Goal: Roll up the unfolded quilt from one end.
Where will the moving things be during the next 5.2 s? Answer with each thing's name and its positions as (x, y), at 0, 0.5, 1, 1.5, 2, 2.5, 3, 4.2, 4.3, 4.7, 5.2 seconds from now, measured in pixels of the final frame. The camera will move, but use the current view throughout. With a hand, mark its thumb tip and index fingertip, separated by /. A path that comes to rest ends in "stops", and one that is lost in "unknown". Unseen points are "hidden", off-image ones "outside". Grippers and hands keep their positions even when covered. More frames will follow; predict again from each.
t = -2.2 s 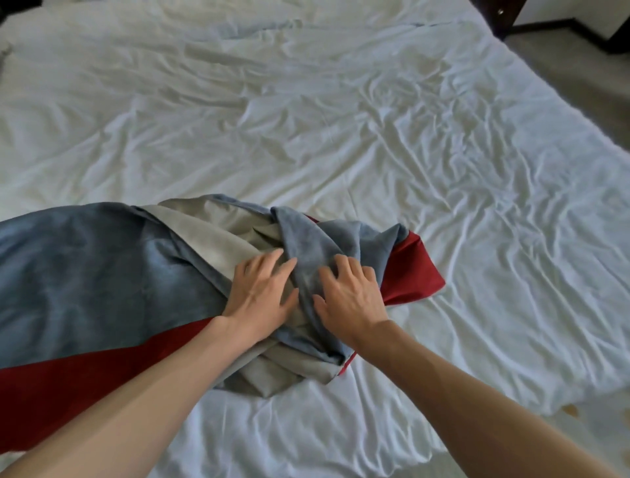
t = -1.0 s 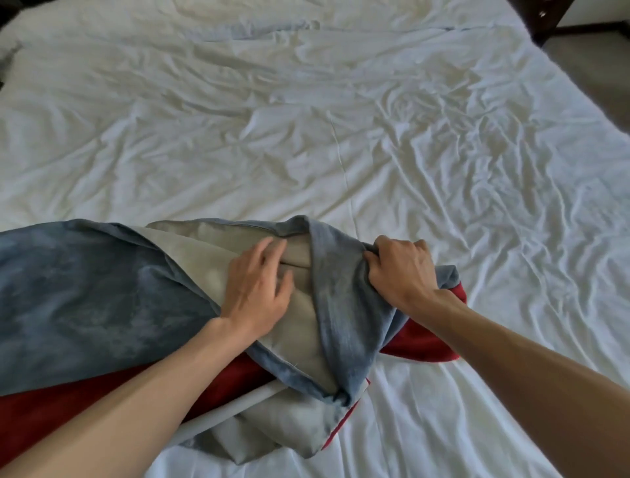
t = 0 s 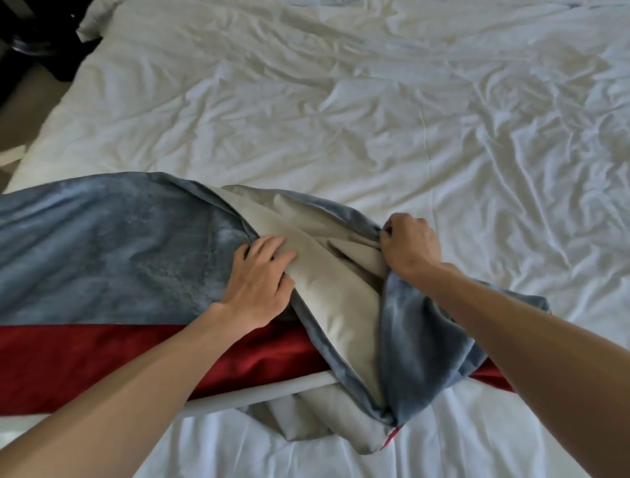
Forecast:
blue-gray quilt with red stripe: (236, 301) (251, 298) (234, 296) (265, 298) (272, 299) (274, 289) (271, 292) (274, 297) (267, 298) (265, 308) (250, 326)
left hand: (290, 272)/(294, 254) (279, 259)/(283, 249) (285, 273)/(296, 262) (281, 244)/(287, 233) (296, 243)/(295, 239) (316, 212)/(308, 181) (326, 252)/(319, 219) (353, 342)/(351, 307) (357, 367)/(349, 333) (352, 382)/(352, 377) (341, 435)/(334, 429)
right hand: (388, 225)/(388, 231) (487, 213)/(483, 217) (403, 243)/(417, 236) (553, 221)/(570, 219) (389, 301)/(400, 291) (440, 192)/(452, 196) (383, 255)/(396, 219) (401, 348)/(403, 334) (414, 381)/(409, 359) (423, 394)/(416, 386) (398, 447)/(403, 431)

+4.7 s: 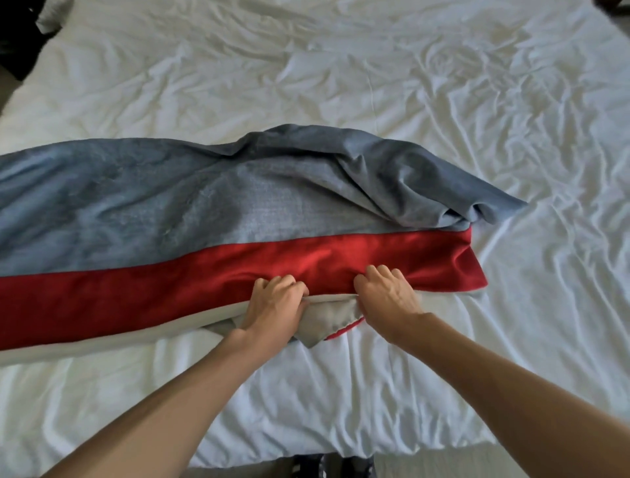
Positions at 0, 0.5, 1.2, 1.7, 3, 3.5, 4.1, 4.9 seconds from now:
blue-gray quilt with red stripe: (226, 232) (210, 237) (238, 223) (301, 204) (293, 198) (304, 201) (315, 204) (336, 223)
left hand: (309, 294)/(310, 293) (297, 328)/(292, 328) (344, 262)/(338, 249) (418, 207)/(394, 186) (417, 223)/(391, 187) (425, 228)/(410, 183) (425, 230)/(415, 186) (480, 297)/(453, 277)
right hand: (372, 302)/(366, 296) (347, 335)/(353, 327) (397, 234)/(405, 223) (467, 172)/(470, 166) (474, 173)/(476, 173) (461, 171)/(466, 157) (463, 187)/(464, 173) (480, 317)/(484, 288)

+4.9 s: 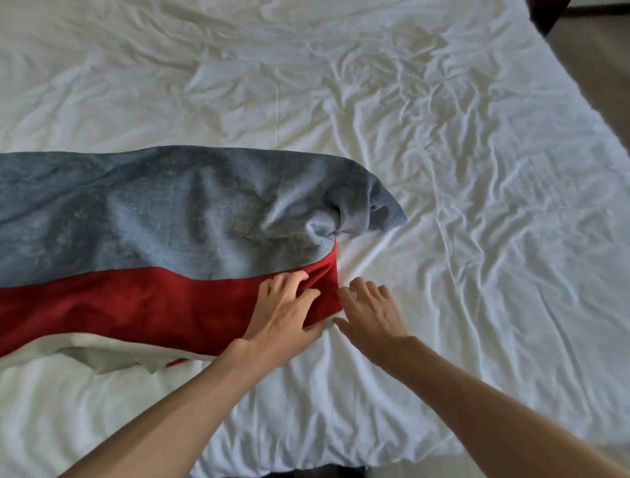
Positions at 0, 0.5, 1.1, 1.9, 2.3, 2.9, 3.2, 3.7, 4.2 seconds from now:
blue-gray quilt with red stripe: (172, 246) (160, 248) (150, 250) (165, 250) (180, 256) (188, 254) (175, 254) (177, 255) (201, 258)
left hand: (327, 319)/(312, 297) (308, 311)/(305, 305) (307, 272)/(309, 272) (303, 265)/(300, 268) (333, 300)/(329, 281) (354, 268)/(351, 294) (381, 247)/(384, 271) (360, 253)/(367, 254) (395, 270)/(403, 281)
right hand: (342, 337)/(348, 307) (346, 303)/(352, 300) (305, 288)/(304, 289) (386, 258)/(378, 264) (381, 276)/(379, 288) (354, 317)/(362, 298) (352, 274)/(342, 278) (365, 283)/(373, 265) (431, 278)/(438, 273)

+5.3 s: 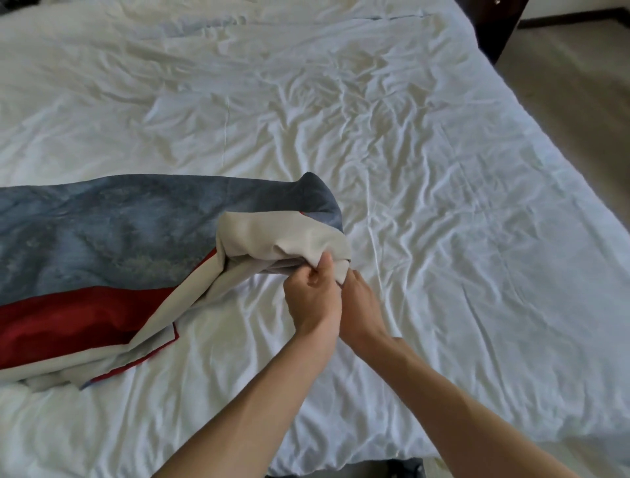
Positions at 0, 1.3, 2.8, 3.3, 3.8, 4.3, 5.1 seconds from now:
blue-gray quilt with red stripe: (153, 266) (223, 243) (214, 249) (215, 252) (255, 240) (267, 241) (276, 233)
left hand: (325, 250)/(335, 264) (403, 250)/(395, 242) (334, 275)/(342, 286) (351, 254)/(330, 236) (385, 212)/(352, 179) (337, 182)/(343, 192) (341, 165)/(308, 153)
right hand: (317, 292)/(323, 281) (468, 248)/(463, 252) (353, 236)/(351, 224) (363, 210)/(361, 218) (403, 143)/(390, 149) (382, 199)/(377, 181) (414, 167)/(409, 174)

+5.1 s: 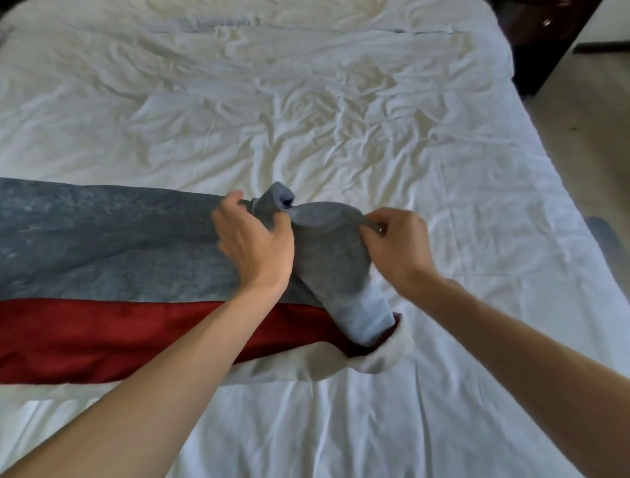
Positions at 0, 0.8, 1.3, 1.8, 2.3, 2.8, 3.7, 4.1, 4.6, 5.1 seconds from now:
blue-gray quilt with red stripe: (182, 284) (159, 286) (164, 289) (186, 284) (202, 282) (221, 284) (290, 277) (283, 281) (317, 292) (315, 305)
left hand: (279, 211)/(243, 193) (342, 246)/(342, 264) (288, 219)/(287, 213) (350, 209)/(317, 235) (339, 226)/(353, 208) (382, 213)/(402, 193) (444, 235)/(428, 206) (442, 296)/(427, 270) (476, 355)/(438, 320) (458, 355)/(456, 349)
right hand: (367, 223)/(362, 230) (321, 208)/(327, 238) (341, 236)/(345, 236) (388, 222)/(385, 231) (403, 235)/(394, 210) (393, 250)/(377, 238) (628, 192)/(613, 195) (495, 226)/(517, 187) (482, 283)/(480, 249) (489, 359)/(496, 302)

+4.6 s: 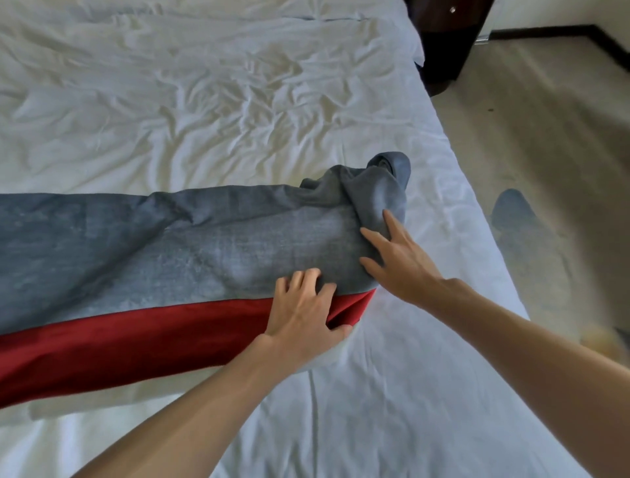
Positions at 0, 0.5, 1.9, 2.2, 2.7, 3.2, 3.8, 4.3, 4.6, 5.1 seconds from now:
blue-gray quilt with red stripe: (192, 281) (186, 294) (278, 313) (288, 301) (245, 291) (260, 293) (301, 290) (284, 293) (286, 299) (320, 313)
left hand: (351, 323)/(325, 295) (337, 325)/(337, 320) (447, 305)/(400, 286) (398, 287)/(397, 303) (363, 239)/(369, 265) (383, 247)/(383, 274) (474, 313)/(451, 299) (433, 274)/(436, 270) (424, 273)/(431, 271) (463, 295)/(455, 289)
right hand: (362, 255)/(363, 223) (371, 326)/(372, 271) (436, 388)/(440, 378) (453, 383)/(435, 354) (370, 302)/(367, 259) (412, 282)/(419, 286) (466, 278)/(463, 278) (434, 283)/(424, 287) (427, 289)/(419, 301) (542, 290)/(530, 297)

